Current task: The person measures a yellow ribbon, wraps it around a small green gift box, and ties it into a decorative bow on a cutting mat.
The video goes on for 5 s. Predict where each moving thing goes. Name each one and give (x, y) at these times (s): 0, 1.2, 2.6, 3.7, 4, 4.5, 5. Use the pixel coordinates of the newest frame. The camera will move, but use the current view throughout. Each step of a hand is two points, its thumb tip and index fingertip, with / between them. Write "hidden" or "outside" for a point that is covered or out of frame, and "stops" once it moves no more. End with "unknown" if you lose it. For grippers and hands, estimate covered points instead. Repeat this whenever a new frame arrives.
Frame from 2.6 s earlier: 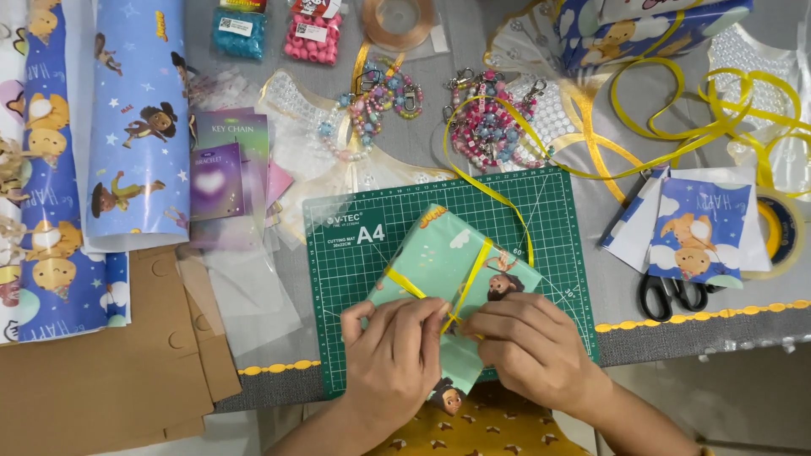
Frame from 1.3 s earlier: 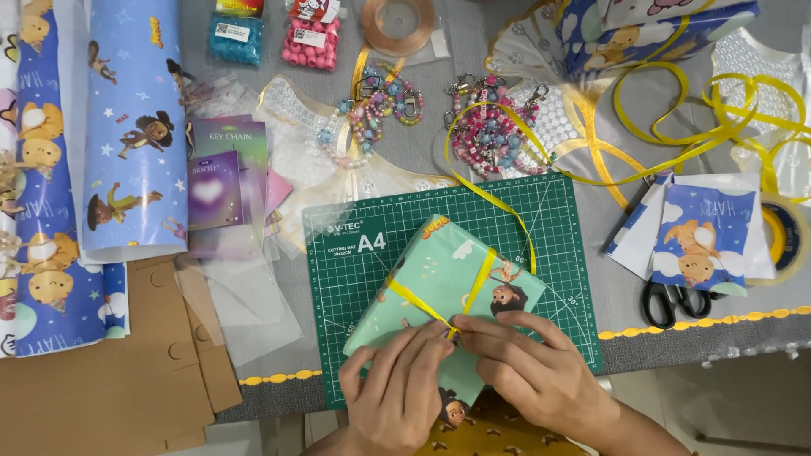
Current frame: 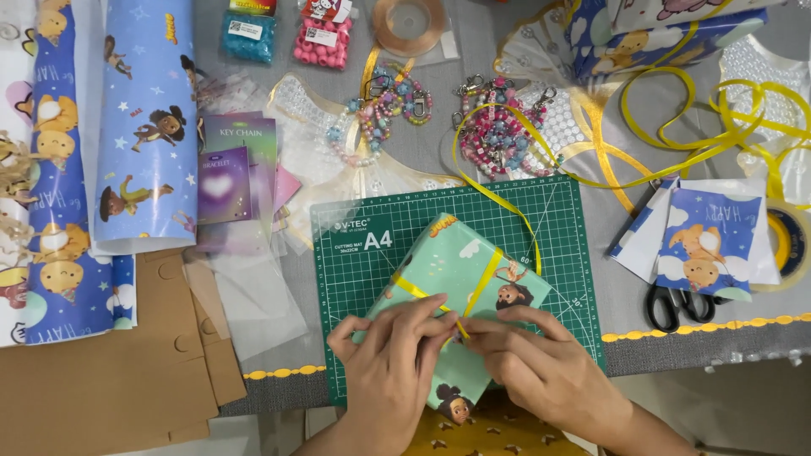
left hand: (453, 320)/(440, 301) (450, 317)/(452, 318) (457, 321)/(453, 320) (450, 323)/(461, 326) (451, 323)/(462, 327) (454, 325)/(462, 324) (452, 323)/(457, 323)
right hand: (486, 354)/(486, 361) (489, 339)/(505, 347) (478, 301)/(487, 299) (501, 329)/(482, 315) (476, 338)/(489, 322) (481, 332)/(482, 323) (480, 325)/(477, 317)

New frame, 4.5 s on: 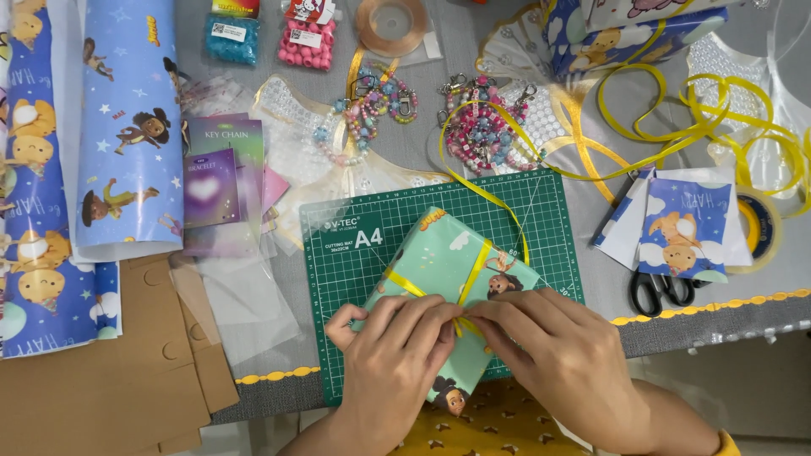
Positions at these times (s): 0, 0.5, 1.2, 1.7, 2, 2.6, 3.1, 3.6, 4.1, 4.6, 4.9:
right hand: (474, 320)/(475, 311) (472, 313)/(469, 306) (465, 308)/(472, 301) (466, 312)/(469, 301) (473, 331)/(460, 311) (479, 327)/(464, 311) (492, 314)/(471, 299) (463, 313)/(469, 301) (466, 315)/(467, 303) (460, 310)/(469, 303) (459, 317)/(464, 309)

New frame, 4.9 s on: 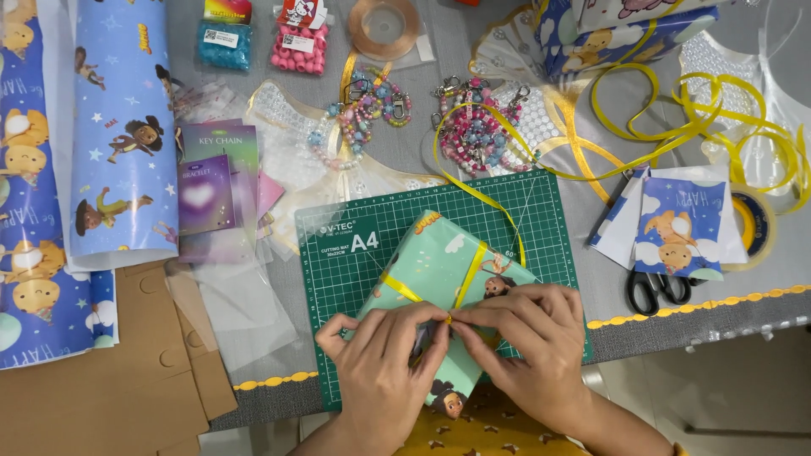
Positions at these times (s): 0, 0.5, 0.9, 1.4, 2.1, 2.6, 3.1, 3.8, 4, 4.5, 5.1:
left hand: (443, 313)/(437, 321) (442, 313)/(441, 322) (437, 312)/(435, 342) (438, 318)/(430, 342) (446, 315)/(431, 316) (439, 315)/(444, 321) (436, 315)/(443, 324) (442, 319)/(419, 309) (443, 321)/(419, 310) (442, 325)/(418, 326) (436, 311)/(432, 313)
right hand: (455, 321)/(460, 313) (459, 310)/(463, 308) (458, 311)/(463, 310) (455, 347)/(455, 317) (458, 311)/(460, 307) (459, 309)/(462, 309) (455, 323)/(453, 310) (458, 318)/(461, 313) (458, 312)/(465, 312) (455, 310)/(459, 313) (448, 314)/(463, 314)

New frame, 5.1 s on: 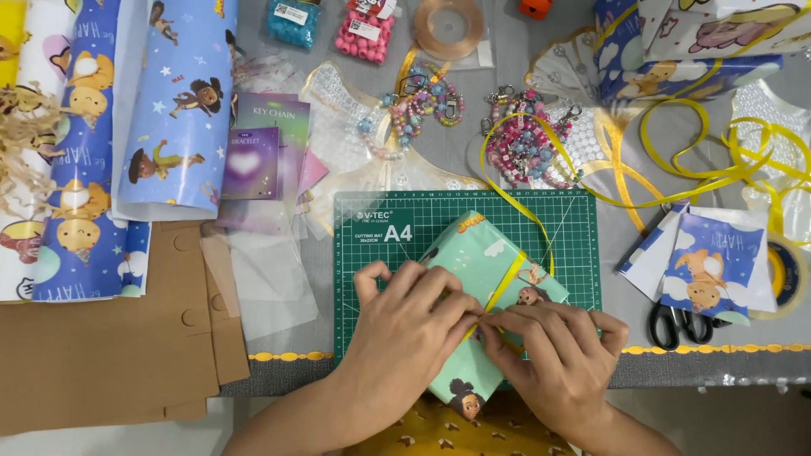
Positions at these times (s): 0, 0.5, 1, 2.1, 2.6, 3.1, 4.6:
left hand: (471, 311)/(468, 312) (480, 321)/(469, 313) (476, 313)/(467, 312) (471, 306)/(467, 319) (471, 316)/(462, 315) (471, 319)/(465, 320) (474, 312)/(462, 291)

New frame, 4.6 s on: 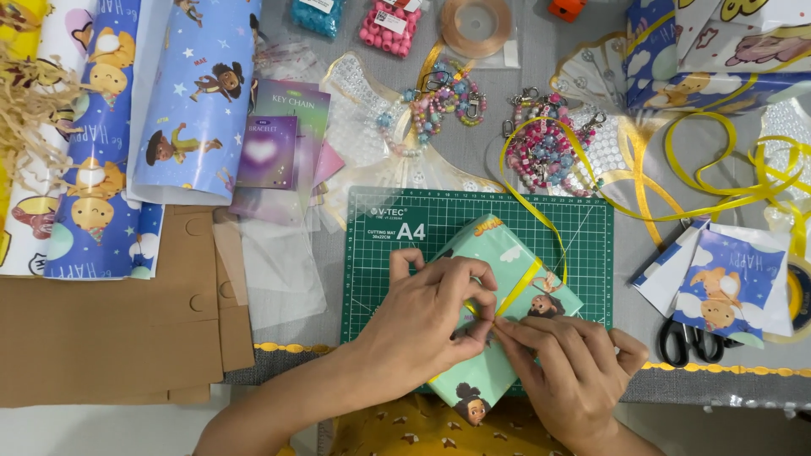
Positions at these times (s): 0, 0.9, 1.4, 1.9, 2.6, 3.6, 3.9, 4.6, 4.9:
green wrapped gift box: (487, 317) (487, 317) (487, 299) (487, 303) (492, 304) (482, 316) (485, 318) (460, 297) (457, 298)
yellow ribbon length with knot: (493, 322) (494, 327) (479, 297) (488, 307) (495, 311) (482, 319) (486, 319) (461, 305) (457, 300)
black-handled scissors: (691, 336) (691, 336) (691, 336) (691, 336) (691, 336) (691, 336) (691, 336) (698, 342) (665, 364)
left hand: (490, 318)/(479, 297) (482, 316)/(487, 297) (466, 288)/(475, 276) (466, 294)/(471, 290) (474, 293)/(469, 312) (415, 313)/(436, 291) (442, 341)/(453, 316) (434, 371)/(421, 299) (405, 345)/(395, 342)
right hand: (492, 328)/(515, 330) (504, 354)/(532, 360) (501, 380)/(522, 392) (503, 316)/(520, 305) (514, 313)/(522, 315) (559, 351)/(563, 338) (489, 349)/(481, 344) (683, 361)/(716, 346) (672, 408)/(680, 361)

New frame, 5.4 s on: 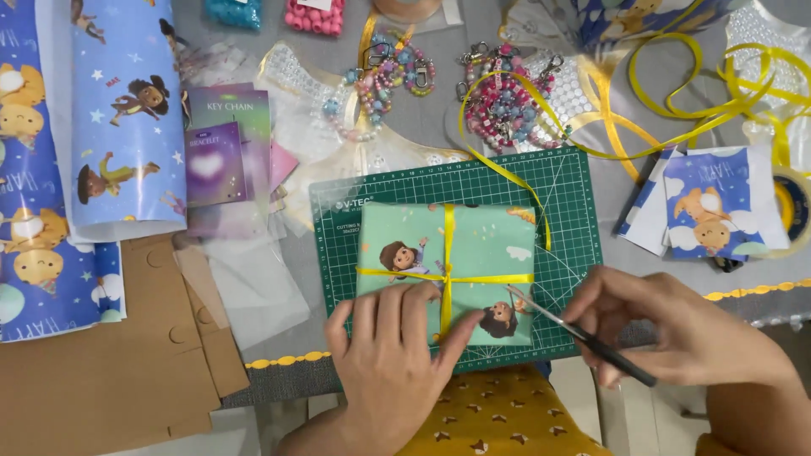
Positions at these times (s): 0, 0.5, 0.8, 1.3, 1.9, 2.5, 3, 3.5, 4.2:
black-handled scissors: (580, 336) (541, 345) (531, 356) (515, 344) (521, 348) (567, 387) (616, 270) (656, 278) (656, 278)
left hand: (485, 319)/(431, 300) (439, 318)/(425, 319) (443, 320)/(428, 322) (443, 321)/(429, 323) (434, 331)/(424, 327) (457, 395)/(399, 303) (438, 419)/(395, 297) (471, 419)/(478, 341) (417, 335)/(376, 244)
right hand: (587, 363)/(573, 333) (538, 384)/(533, 347) (527, 392)/(525, 355) (509, 376)/(518, 351) (516, 384)/(529, 355) (583, 402)/(556, 357) (619, 304)/(636, 260) (511, 340)/(522, 262) (529, 321)/(542, 203)

